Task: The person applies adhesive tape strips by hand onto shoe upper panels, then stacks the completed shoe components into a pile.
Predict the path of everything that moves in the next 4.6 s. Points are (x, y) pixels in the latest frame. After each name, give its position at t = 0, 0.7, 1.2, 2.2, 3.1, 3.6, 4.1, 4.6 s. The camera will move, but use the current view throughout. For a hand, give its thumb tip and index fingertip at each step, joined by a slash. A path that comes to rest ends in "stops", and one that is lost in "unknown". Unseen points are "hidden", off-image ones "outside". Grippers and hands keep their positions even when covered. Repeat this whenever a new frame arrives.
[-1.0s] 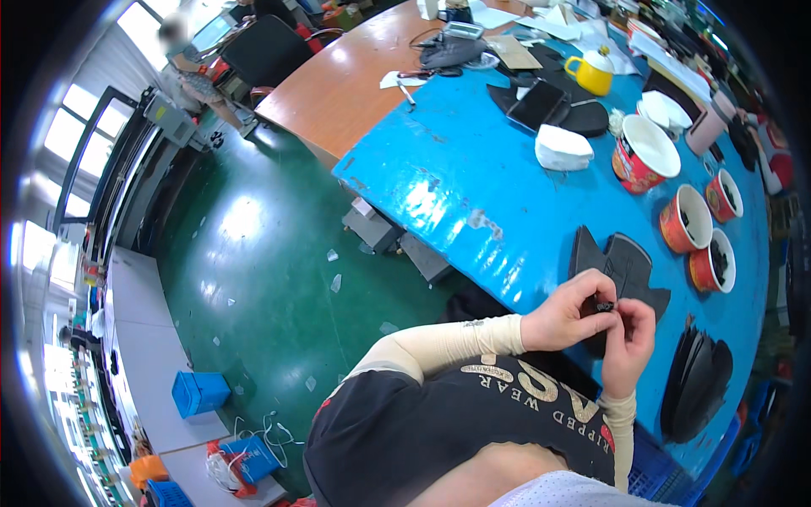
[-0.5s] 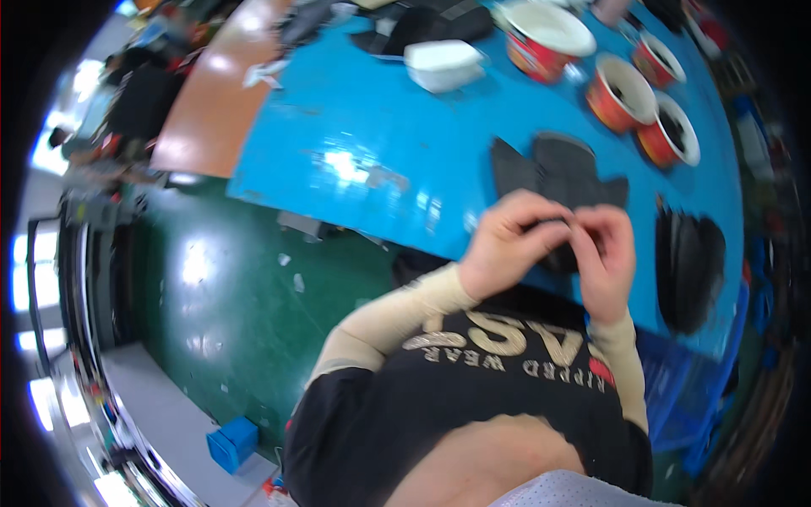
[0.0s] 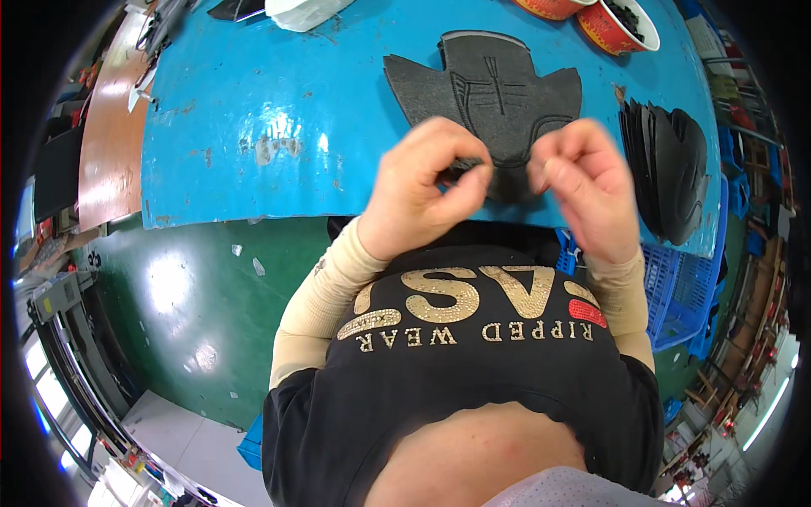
bundle of black tape strips: (464, 166) hidden hidden (485, 167) (460, 138) hidden hidden hidden
left hand: (479, 169)/(482, 157) (471, 143)/(493, 118) (527, 137)/(521, 129) (504, 179)/(492, 148) (454, 147)/(465, 131) (452, 144)/(474, 122) (462, 141)/(482, 101) (458, 133)/(479, 98)
right hand: (554, 158)/(566, 148) (540, 100)/(542, 88) (563, 100)/(556, 88) (513, 179)/(518, 156) (533, 109)/(544, 98) (505, 97)/(506, 84) (535, 110)/(516, 95) (560, 105)/(553, 86)

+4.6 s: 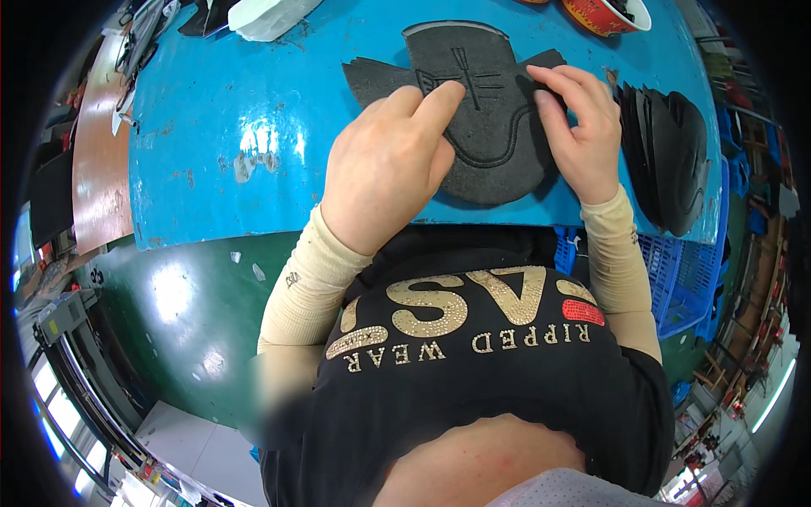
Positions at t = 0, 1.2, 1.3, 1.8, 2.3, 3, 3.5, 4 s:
bundle of black tape strips: hidden (370, 105) (374, 110) (370, 118) (344, 115) (310, 113) hidden hidden
small black tape strip: hidden hidden hidden (410, 94) (550, 106) (502, 133) (524, 115) (549, 96)
left hand: (436, 135)/(455, 94) (337, 80)/(370, 68) (331, 84)/(369, 73) (330, 88)/(366, 84) (362, 89)/(344, 57) (490, 143)/(495, 128) (490, 88)/(496, 78) (493, 200)/(467, 96)
right hand: (545, 94)/(536, 74) (422, 132)/(423, 97) (411, 131)/(406, 101) (434, 100)/(425, 85) (546, 115)/(554, 96) (514, 144)/(526, 120) (551, 74)/(524, 50) (572, 118)/(562, 86)

